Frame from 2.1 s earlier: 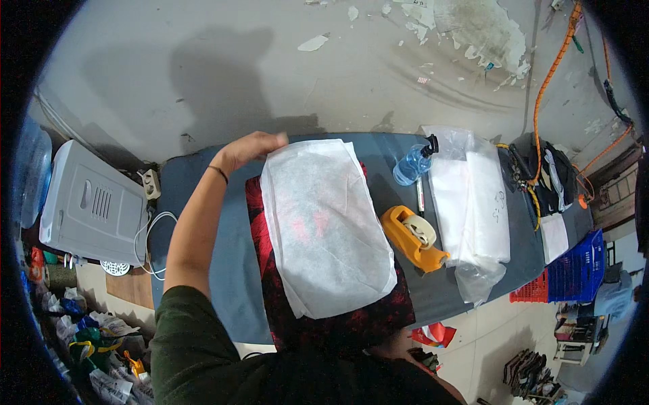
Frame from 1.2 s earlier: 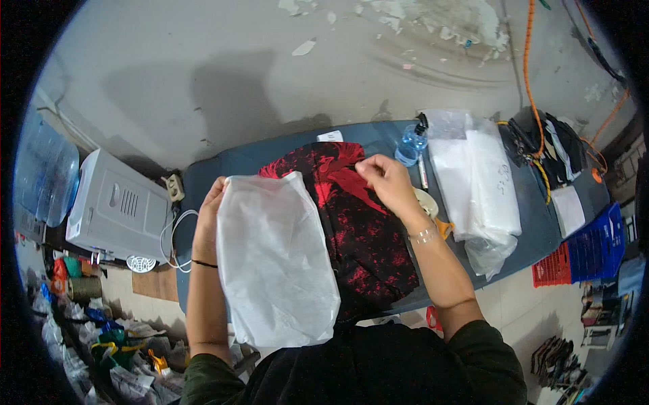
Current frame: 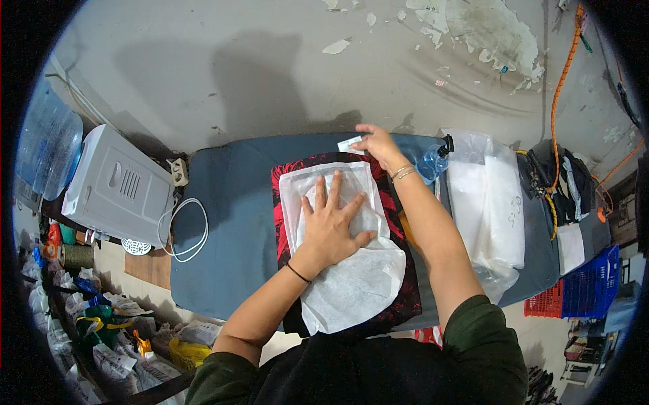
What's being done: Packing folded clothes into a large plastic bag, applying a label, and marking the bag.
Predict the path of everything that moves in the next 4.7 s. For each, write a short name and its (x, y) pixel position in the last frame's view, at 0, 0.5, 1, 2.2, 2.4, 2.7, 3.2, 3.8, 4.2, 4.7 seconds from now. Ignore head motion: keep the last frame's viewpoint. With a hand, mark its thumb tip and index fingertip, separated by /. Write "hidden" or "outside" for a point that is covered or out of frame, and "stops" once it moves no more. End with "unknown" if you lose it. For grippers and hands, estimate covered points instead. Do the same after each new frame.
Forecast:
white fabric sheet: (343, 248) (348, 228) stops
paper receipt label: (351, 146) (438, 143) (541, 228) (534, 259) (528, 270) (535, 263) (534, 269) (510, 275) (528, 277) (528, 277)
left hand: (370, 236)/(363, 197) (396, 214)/(378, 166) (508, 226)/(507, 225) (540, 252)/(542, 251) (546, 247)/(546, 245) (545, 245)/(544, 242) (537, 236)/(538, 234) (514, 244)/(516, 235) (529, 232)/(537, 209) (275, 217)/(260, 197)
right hand: (357, 141)/(363, 126) (441, 134)/(454, 111) (542, 228)/(549, 213) (524, 265)/(521, 247) (531, 267)/(526, 253) (544, 269)/(525, 256) (537, 266)/(533, 275) (512, 286)/(514, 293) (538, 274)/(542, 276) (423, 244)/(426, 231)

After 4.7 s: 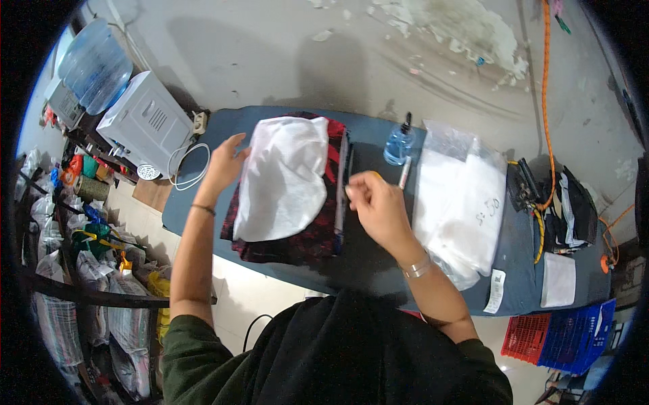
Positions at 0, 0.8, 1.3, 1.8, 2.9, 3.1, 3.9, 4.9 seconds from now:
white fabric sheet: (284, 178) (292, 172) (297, 181) (294, 175) stops
orange tape dispenser: (375, 176) (375, 176) (380, 208) (397, 209) stops
blue spray bottle: (399, 144) (399, 144) (399, 144) (399, 144) (384, 266) (362, 285) (246, 281) (360, 305)
left hand: (248, 151)/(243, 136) (304, 181)/(301, 150) (315, 159)/(314, 133) (260, 130)/(257, 118) (227, 209)/(219, 190) (217, 208)/(211, 193) (215, 219)/(226, 212) (301, 204)/(303, 175)
right hand: (350, 190)/(358, 182) (279, 208)/(305, 174) (384, 242)/(407, 229) (401, 141)/(429, 123) (383, 236)/(378, 227) (354, 262)/(355, 254) (234, 259)/(247, 255) (369, 284)/(364, 278)

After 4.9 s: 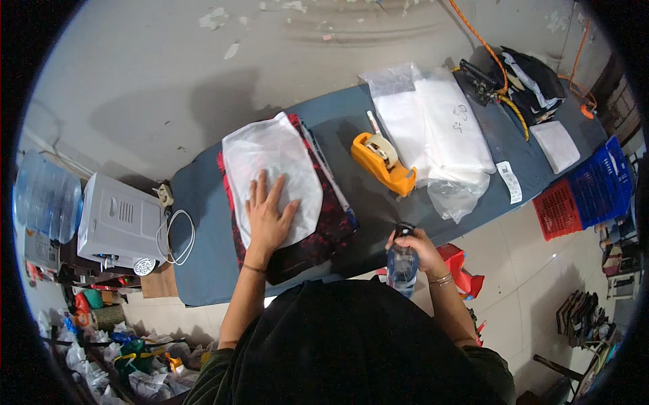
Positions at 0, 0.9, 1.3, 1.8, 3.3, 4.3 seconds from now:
blue spray bottle: (403, 263) (400, 220) (387, 217) (350, 269) (372, 218) (393, 187)
left hand: (295, 205)/(281, 178) (292, 213)/(277, 185) (283, 206)/(264, 179) (257, 277)/(251, 264) (261, 175)/(232, 155) (285, 190)/(264, 166)
right hand: (399, 239)/(391, 237) (390, 197)/(385, 198) (368, 194)/(366, 190) (329, 256)/(331, 242) (358, 182)/(352, 181) (376, 151)/(370, 147)

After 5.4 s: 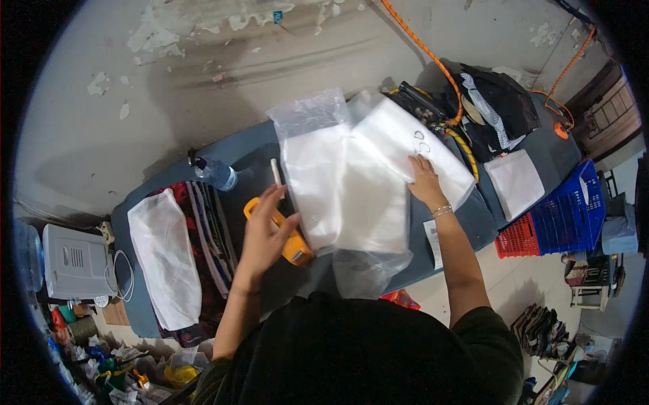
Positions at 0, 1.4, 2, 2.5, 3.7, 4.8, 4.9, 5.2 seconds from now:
folded pack of plastic bags: (373, 208) (400, 205) (352, 166) (343, 160) (371, 153) hidden hidden hidden
large translucent plastic bag: hidden hidden hidden hidden (529, 96) (419, 211) (433, 221) (373, 278)
left hand: (291, 218)/(280, 189) (415, 254)/(437, 237) (339, 207)/(337, 202) (339, 204)/(338, 199) (334, 181)/(322, 172) (284, 259)/(318, 215) (285, 271)/(324, 236) (235, 228)/(229, 190)
right hand: (406, 184)/(407, 158) (433, 173)/(420, 167) (395, 179)/(426, 147) (360, 175)/(351, 165) (606, 87)/(603, 74) (490, 184)/(495, 117) (488, 177)/(497, 105) (462, 228)/(458, 215)

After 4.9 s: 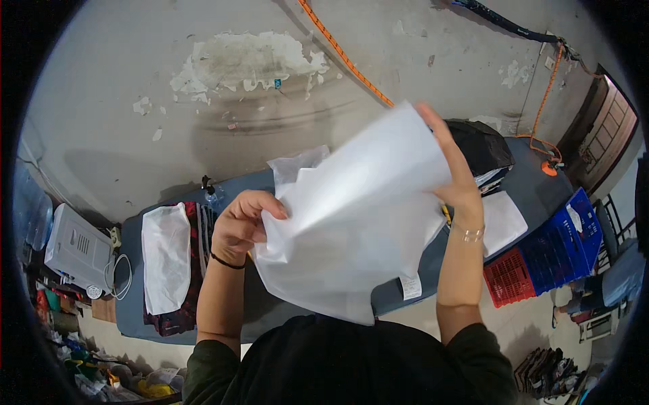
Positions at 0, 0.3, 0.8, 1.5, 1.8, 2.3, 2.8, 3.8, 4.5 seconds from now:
large translucent plastic bag: (353, 216) (304, 253) (198, 289) (210, 241) (98, 161) (108, 211) (131, 209) (145, 148) (190, 197)
stack of folded clothes: (177, 267) (177, 267) (177, 267) (177, 267) (177, 267) (177, 267) (177, 267) (177, 267) (207, 278)
left hand: (248, 245)/(271, 214) (223, 218)/(224, 188) (144, 270)/(145, 259) (164, 196)/(166, 190) unknown
right hand: (408, 188)/(411, 132) (362, 210)/(365, 206) (264, 248)/(279, 277) (215, 118)/(191, 101) (154, 127)/(176, 121) (234, 184)/(233, 171) (145, 188)/(154, 165) (199, 172)/(200, 171) (225, 212)/(230, 216)

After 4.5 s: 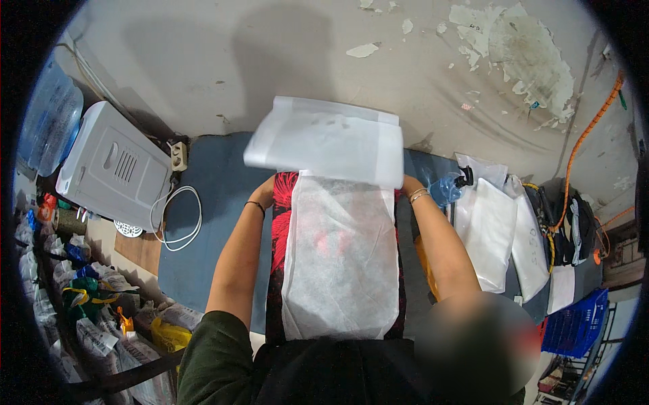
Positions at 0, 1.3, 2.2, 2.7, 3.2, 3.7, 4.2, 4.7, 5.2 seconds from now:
white fabric sheet: (341, 257) (341, 257) (341, 257) (341, 257) (341, 257) (341, 257) (341, 257) (332, 268) (335, 282)
large translucent plastic bag: (330, 142) (329, 156) (319, 156) (323, 156) (328, 162) (326, 164) (331, 167) (329, 174) (329, 174)
left hand: (294, 177)/(302, 174) (267, 199)/(270, 196) (247, 180)/(252, 185) (276, 182)/(262, 188) (278, 198)/(271, 200) (271, 205)/(268, 198) (273, 223)/(281, 227) (285, 244)/(279, 249) (284, 256)/(281, 257)
right hand: (375, 181)/(371, 183) (385, 192)/(380, 197) (382, 172)/(381, 177) (380, 168)/(387, 182) (369, 182)/(382, 191) (388, 204)/(387, 198) (386, 223)/(378, 225) (377, 236)/(383, 241) (375, 239)/(385, 237)

